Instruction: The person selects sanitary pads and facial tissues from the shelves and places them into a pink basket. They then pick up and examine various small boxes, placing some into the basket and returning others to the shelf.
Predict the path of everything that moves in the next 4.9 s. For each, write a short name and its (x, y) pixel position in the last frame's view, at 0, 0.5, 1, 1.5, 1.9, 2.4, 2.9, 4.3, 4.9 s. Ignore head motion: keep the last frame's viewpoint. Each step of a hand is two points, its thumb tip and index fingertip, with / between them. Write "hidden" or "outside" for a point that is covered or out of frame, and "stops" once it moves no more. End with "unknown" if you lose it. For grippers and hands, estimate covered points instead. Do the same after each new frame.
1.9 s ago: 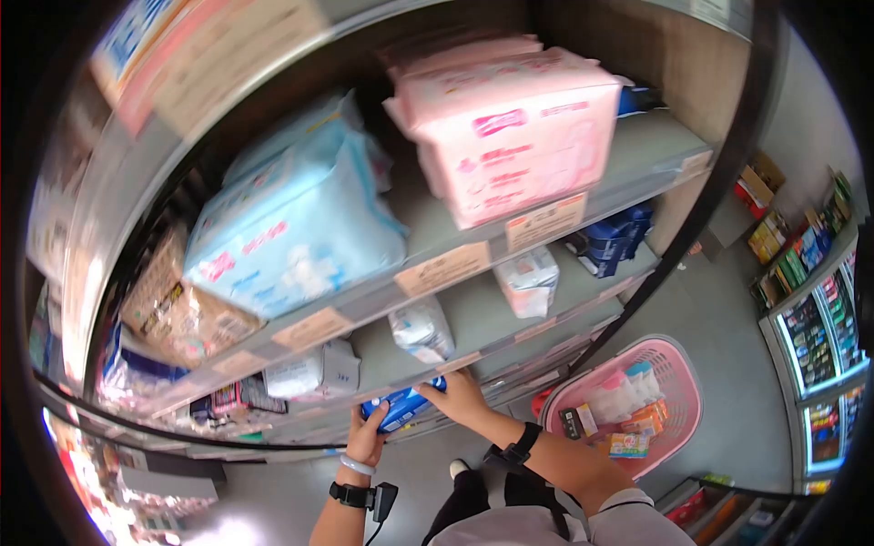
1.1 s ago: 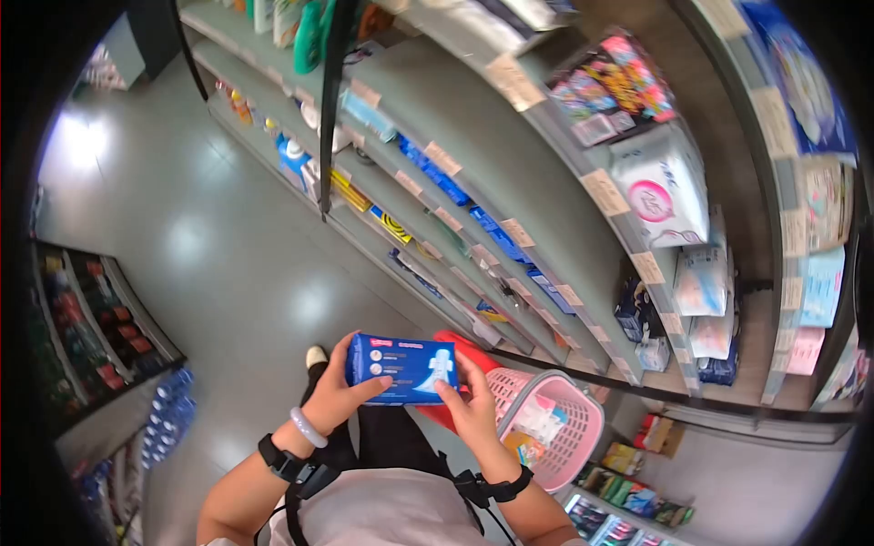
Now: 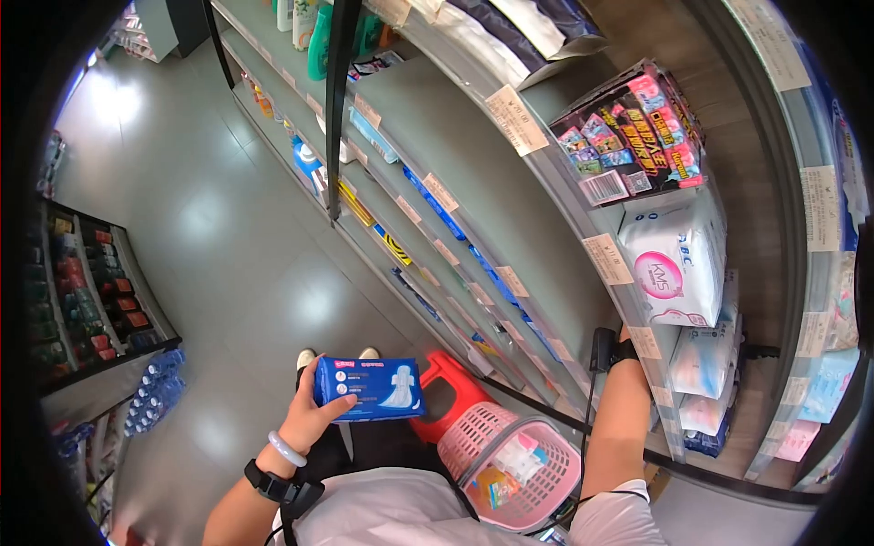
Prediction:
blue sanitary pad pack: (370, 388) (381, 393) (440, 417) (416, 401) (398, 404) (443, 414) (476, 437) (388, 412) (409, 399)
blue sanitary pad pack: (595, 283) (590, 291) (520, 398) (461, 383) (443, 381) (485, 393) (506, 409) hidden hidden
left hand: (354, 400)/(325, 358) (339, 387)/(343, 360) (382, 385)/(413, 371) (370, 383)/(382, 375) (355, 393)/(362, 382) (406, 397)/(410, 385) (453, 424)/(459, 403) (358, 402)/(360, 393) (384, 393)/(380, 382)
right hand: (632, 256)/(637, 257) (621, 321)/(620, 319) (539, 416)/(542, 430) (507, 385)/(509, 376) (538, 348)/(547, 339) (505, 386)/(512, 365) (517, 405)/(511, 390) (551, 344)/(561, 341) (550, 342)/(557, 339)

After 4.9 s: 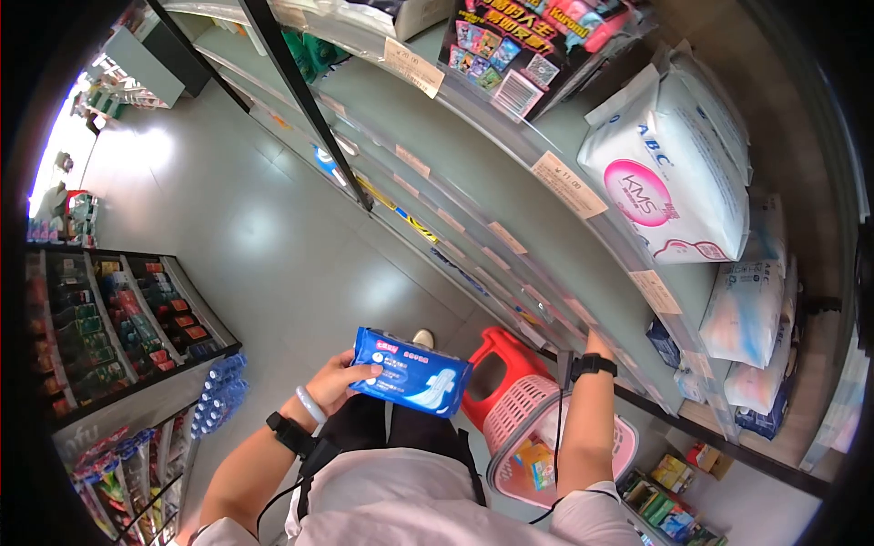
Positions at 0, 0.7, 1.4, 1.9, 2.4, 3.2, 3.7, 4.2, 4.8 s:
blue sanitary pad pack: (410, 373) (560, 332) (583, 317) hidden hidden hidden hidden hidden hidden
small dark navy pad pack: (664, 343) (664, 343) (664, 343) (664, 343) (664, 343) (662, 340) (612, 411) (618, 367) hidden
left hand: (378, 367)/(383, 357) (440, 370)/(441, 356) (335, 361)/(345, 360) (329, 358)/(341, 358) (313, 358)/(326, 355) (462, 369)/(465, 362) (525, 403)/(520, 396) (511, 401)/(504, 394) (500, 400)/(497, 393)
right hand: (582, 305)/(591, 302) (580, 359)/(580, 351) (608, 318)/(606, 312) (608, 317)/(608, 309) (596, 328)/(607, 325) (662, 338)/(694, 351) (596, 444)/(634, 422) (618, 375)/(649, 372) (619, 360)/(649, 356)

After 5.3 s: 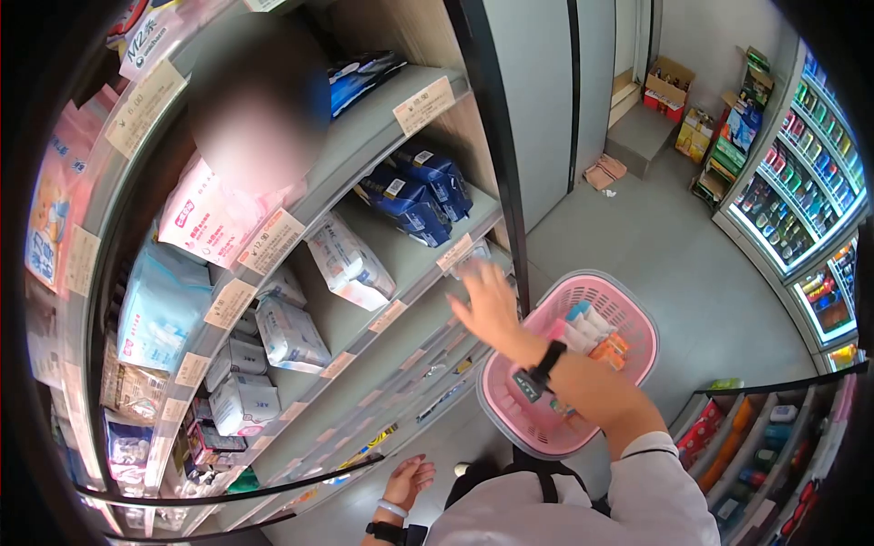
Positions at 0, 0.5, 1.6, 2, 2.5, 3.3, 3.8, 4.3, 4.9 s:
small pale blue and white pack: (471, 259) (457, 281) hidden hidden hidden hidden hidden hidden hidden
orange and white box: (612, 348) (612, 348) (612, 348) (612, 348) (612, 348) (612, 348) (598, 357) (599, 347) (473, 438)
left hand: (415, 462)/(424, 457) (417, 459)/(425, 456) (412, 469)/(420, 466) (432, 455)/(439, 453) (446, 444)/(452, 441) (452, 448)/(457, 444) (444, 451)/(449, 449) (442, 440)/(446, 437) (441, 452)/(442, 432)
right hand: (456, 298)/(461, 273) (463, 299)/(480, 251) (477, 305)/(494, 277) (581, 375)/(583, 349) (590, 400)/(587, 370) (585, 412)/(584, 385) (597, 363)/(600, 352) (607, 359)/(615, 342) (489, 431)/(484, 413)

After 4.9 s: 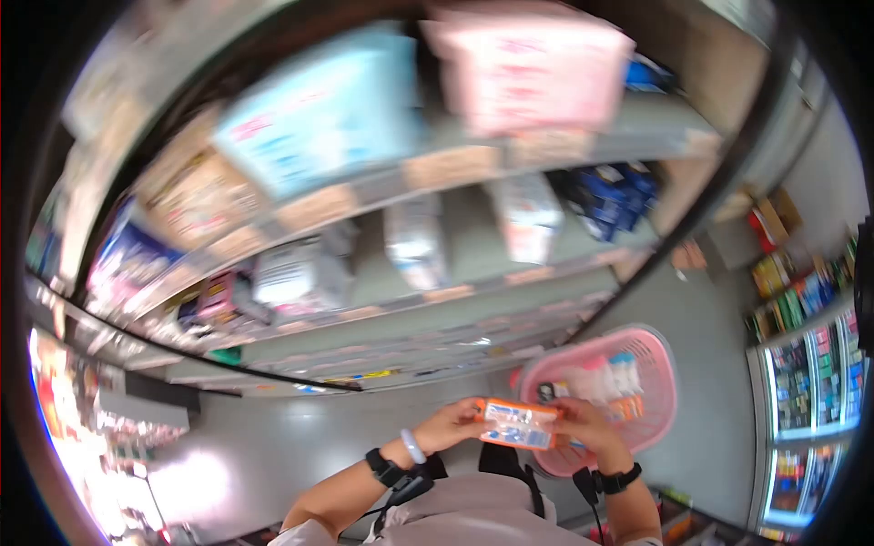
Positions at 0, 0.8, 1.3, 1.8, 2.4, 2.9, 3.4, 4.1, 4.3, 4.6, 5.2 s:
orange and white box: (519, 425) (227, 364) (218, 352) (221, 350) hidden hidden hidden hidden hidden hidden (241, 345)
orange and white box: (624, 408) (624, 408) (624, 408) (624, 408) (624, 408) (624, 408) (624, 408) (615, 407) (644, 412) (605, 414) (286, 471)
orange and white box: hidden hidden hidden hidden hidden (614, 414) (614, 414) (635, 411) (642, 410) (612, 405) (322, 464)
left hand: (489, 425)/(494, 406) (228, 394)/(236, 387) (216, 355)/(224, 349) (217, 351)/(227, 346) (263, 408)/(270, 407) (358, 398)/(366, 398) (403, 413)/(404, 413) (411, 417)/(413, 414) (416, 411)/(418, 410) (418, 416)/(424, 411) (296, 471)/(297, 451)
right hand: (548, 425)/(544, 407) (260, 360)/(269, 349) (245, 345)/(257, 335) (248, 346)/(257, 339) (306, 393)/(309, 379) (571, 412)/(578, 403) (626, 405)/(639, 399) (608, 412)/(622, 407) (626, 413)/(642, 403) (616, 425)/(628, 412) (326, 471)/(341, 445)

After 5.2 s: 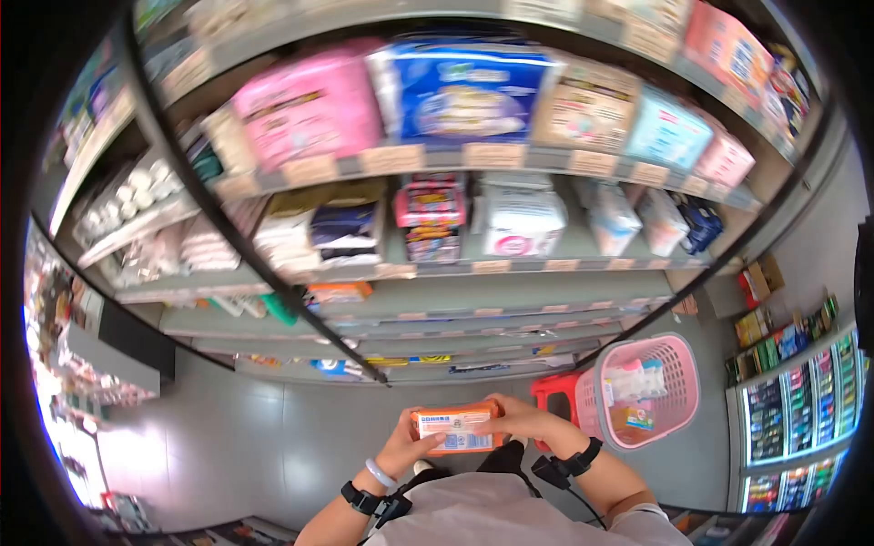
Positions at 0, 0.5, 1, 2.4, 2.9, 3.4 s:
orange and white box: (453, 429) (350, 426) (296, 383) (256, 382) (253, 380) (259, 374)
orange and white box: (466, 425) (392, 425) (403, 314) (342, 299) (335, 297) hidden
left hand: (441, 434)/(430, 413) (338, 429)/(344, 417) (292, 390)/(295, 384) (254, 386)/(256, 383) (251, 383)/(253, 379) (254, 376)/(255, 375)
right hand: (478, 430)/(480, 405) (390, 413)/(389, 414) (425, 312)/(425, 310) (351, 309)/(356, 289) (344, 304)/(350, 282) (339, 281)/(350, 254)

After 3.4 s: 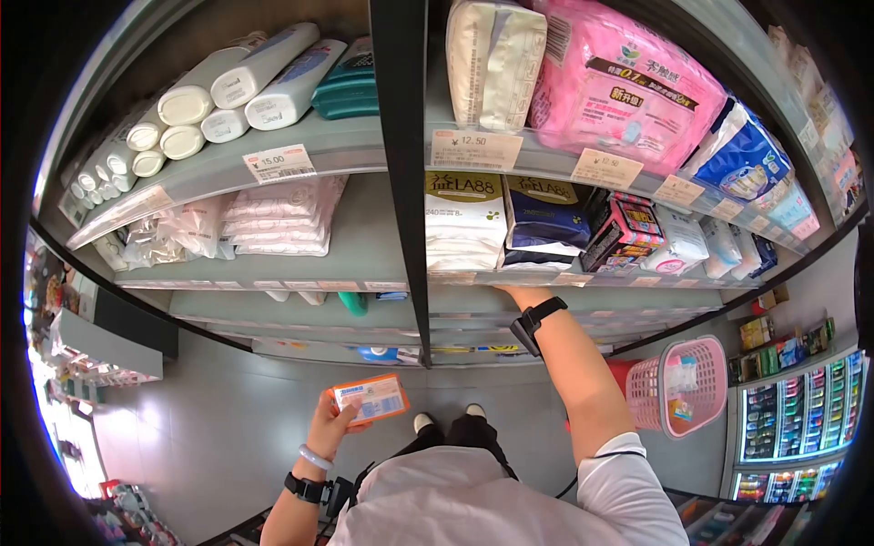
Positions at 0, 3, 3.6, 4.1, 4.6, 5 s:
right hand: (464, 276)/(473, 244) (461, 284)/(469, 258) (462, 290)/(468, 268) (504, 322)/(523, 295) (560, 393)/(571, 375) (675, 400)/(683, 392)

